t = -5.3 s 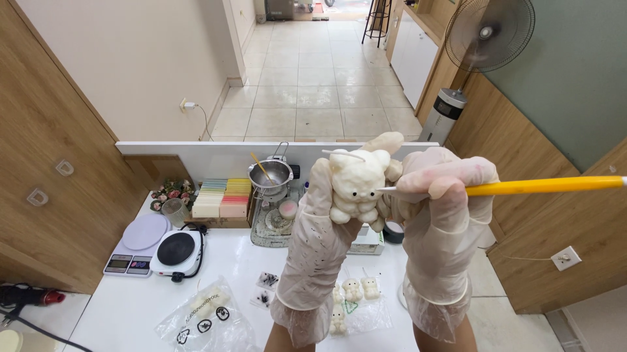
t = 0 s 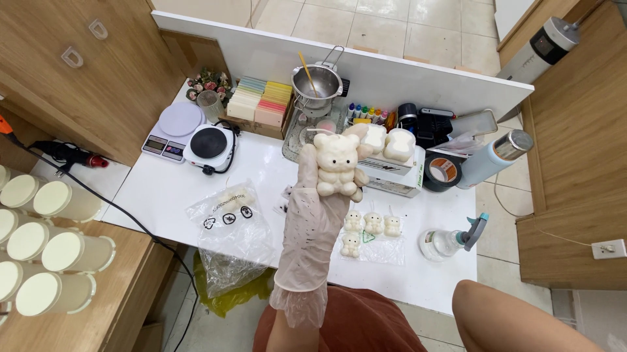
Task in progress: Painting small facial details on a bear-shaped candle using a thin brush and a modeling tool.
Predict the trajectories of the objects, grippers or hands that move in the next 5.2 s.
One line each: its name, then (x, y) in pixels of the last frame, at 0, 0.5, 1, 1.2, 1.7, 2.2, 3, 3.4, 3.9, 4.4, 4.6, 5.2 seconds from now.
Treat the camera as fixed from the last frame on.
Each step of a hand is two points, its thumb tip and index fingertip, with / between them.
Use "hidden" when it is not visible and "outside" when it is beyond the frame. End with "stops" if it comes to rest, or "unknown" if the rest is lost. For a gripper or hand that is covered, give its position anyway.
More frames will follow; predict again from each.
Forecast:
white bear-shaped candle: (336, 164) (330, 160) (327, 163) (331, 158) (370, 187) (390, 201) (389, 205) (358, 178) (395, 205) (397, 232) (391, 232) (266, 209)
yellow modeling tool: hidden hidden hidden hidden (590, 243) (546, 189) (537, 204) (524, 219) (426, 222) (421, 248) (427, 253) (385, 233)
left hand: (300, 147)/(340, 131) (298, 143)/(344, 127) (296, 143)/(343, 129) (299, 140)/(348, 125) (333, 157)/(395, 155) (354, 168)/(413, 183) (359, 177)/(401, 192) (329, 154)/(378, 154) (378, 184)/(409, 195) (386, 211)/(411, 225) (379, 210)/(405, 222) (248, 193)/(281, 191)

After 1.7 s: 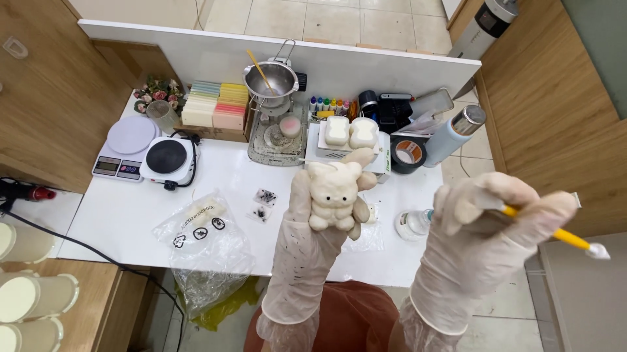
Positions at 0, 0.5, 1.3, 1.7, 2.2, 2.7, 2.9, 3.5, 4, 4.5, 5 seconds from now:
white bear-shaped candle: (333, 196) (354, 209) (356, 210) (322, 186) (365, 204) (372, 228) (366, 229) (235, 229) (200, 241) (203, 239) (208, 241)
yellow modeling tool: (544, 228) (498, 181) (493, 193) (484, 205) (396, 217) (396, 241) (402, 245) (361, 229) (288, 226) (283, 218) (283, 218)
left hand: (290, 172)/(354, 158) (312, 182)/(376, 185) (320, 188)/(366, 194) (288, 166)/(339, 158) (345, 185)/(377, 191) (359, 209)/(384, 218) (351, 209)/(379, 217) (212, 215)/(249, 206) (172, 232)/(209, 216) (177, 230)/(214, 216) (183, 231)/(220, 219)
right hand: (569, 223)/(492, 199) (448, 194)/(422, 209) (426, 187)/(414, 199) (454, 172)/(458, 159) (354, 233)/(397, 169) (361, 251)/(391, 196) (361, 253)/(401, 198) (341, 217)/(345, 207) (291, 221)/(286, 213) (268, 230)/(278, 229) (272, 243)/(279, 244)

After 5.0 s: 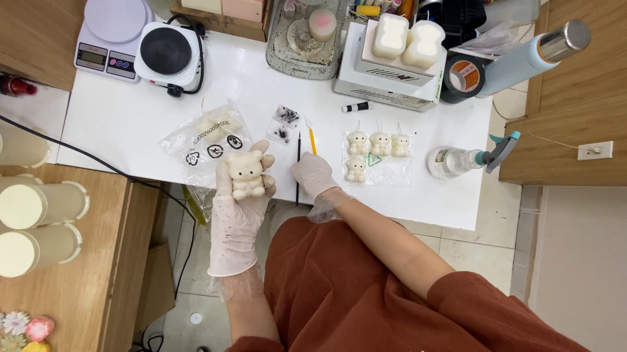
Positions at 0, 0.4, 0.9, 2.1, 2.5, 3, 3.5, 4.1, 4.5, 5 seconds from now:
white bear-shaped candle: (246, 174) (258, 161) (365, 93) (465, 163) (481, 174) (491, 183) (494, 176) (495, 177) (499, 177) (501, 179)
thin black paintbrush: (298, 167) (349, 138) outside outside outside outside outside hidden hidden hidden
left hand: (216, 161)/(257, 146) (226, 143)/(274, 127) (321, 69)/(376, 44) (426, 122)/(506, 111) (447, 133)/(522, 125) (456, 138)/(530, 132) (461, 139)/(536, 121) (459, 136)/(534, 125) (465, 136)/(541, 130) (466, 138)/(542, 128)
right hand: (298, 165)/(305, 166) (338, 137)/(348, 130) (586, 114)/(568, 82) outside outside outside outside outside outside outside

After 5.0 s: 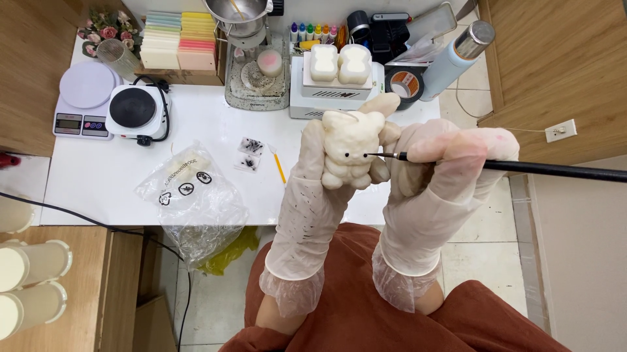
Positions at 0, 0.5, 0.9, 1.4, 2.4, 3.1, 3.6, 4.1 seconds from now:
left hand: (299, 120)/(380, 107) (300, 123)/(372, 125) (302, 125)/(376, 123) (302, 124)/(378, 121) (302, 123)/(381, 116) (303, 124)/(381, 116) (304, 121)/(385, 110) (302, 123)/(385, 109)
right hand: (478, 153)/(438, 157) (484, 151)/(440, 156) (485, 149)/(444, 156) (486, 148)/(443, 156) (484, 147)/(442, 157) (487, 147)/(446, 155) (483, 142)/(442, 158) (493, 148)/(445, 156)

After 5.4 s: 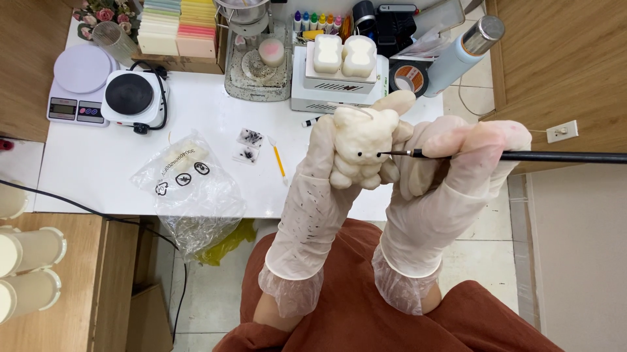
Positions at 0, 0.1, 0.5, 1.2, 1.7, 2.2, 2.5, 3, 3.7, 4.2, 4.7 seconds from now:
white bear-shaped candle: (362, 147) (362, 147) (364, 147) (362, 149) (363, 152) (364, 151) (363, 150) (364, 151) (364, 153) (365, 152) (338, 147)
thin black paintbrush: (512, 155) (512, 156) (515, 154) (517, 155) (519, 156) (524, 157) (521, 157) (523, 157) (522, 158) (523, 158) (522, 231)
left hand: (310, 117)/(391, 103) (310, 117)/(392, 103) (311, 115)/(393, 104) (310, 118)/(391, 105) (310, 119)/(394, 107) (311, 119)/(393, 109) (312, 118)/(391, 109) (312, 119)/(393, 115) (313, 119)/(393, 117) (313, 117)/(399, 108) (284, 135)/(353, 89)
right hand: (498, 143)/(448, 153) (499, 143)/(448, 153) (501, 142)/(450, 152) (500, 139)/(452, 155) (500, 140)/(452, 158) (505, 142)/(453, 157) (502, 143)/(453, 158) (502, 143)/(451, 158) (498, 140)/(454, 161) (499, 142)/(454, 162) (507, 195)/(481, 190)

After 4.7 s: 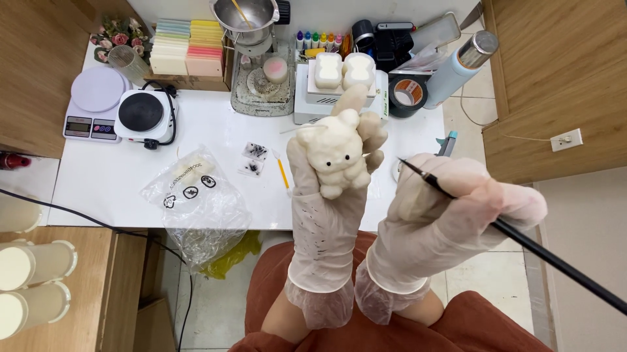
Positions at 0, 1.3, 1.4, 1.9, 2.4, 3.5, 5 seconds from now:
white bear-shaped candle: (335, 154) (342, 158) (342, 158) (344, 159) (343, 158) (345, 158) (128, 151)
thin black paintbrush: (509, 231) (481, 236) (483, 234) (483, 234) (484, 233) (488, 228) (374, 166)
left hand: (284, 143)/(349, 99) (290, 147)/(353, 106) (289, 148)/(353, 108) (292, 148)/(355, 109) (291, 147)/(355, 107) (292, 148)/(353, 106) (87, 164)/(112, 117)
right hand: (492, 196)/(471, 192) (448, 189)/(431, 189) (453, 192)/(434, 190) (455, 191)/(425, 191) (453, 192)/(430, 188) (458, 191)/(425, 193) (349, 123)/(354, 116)

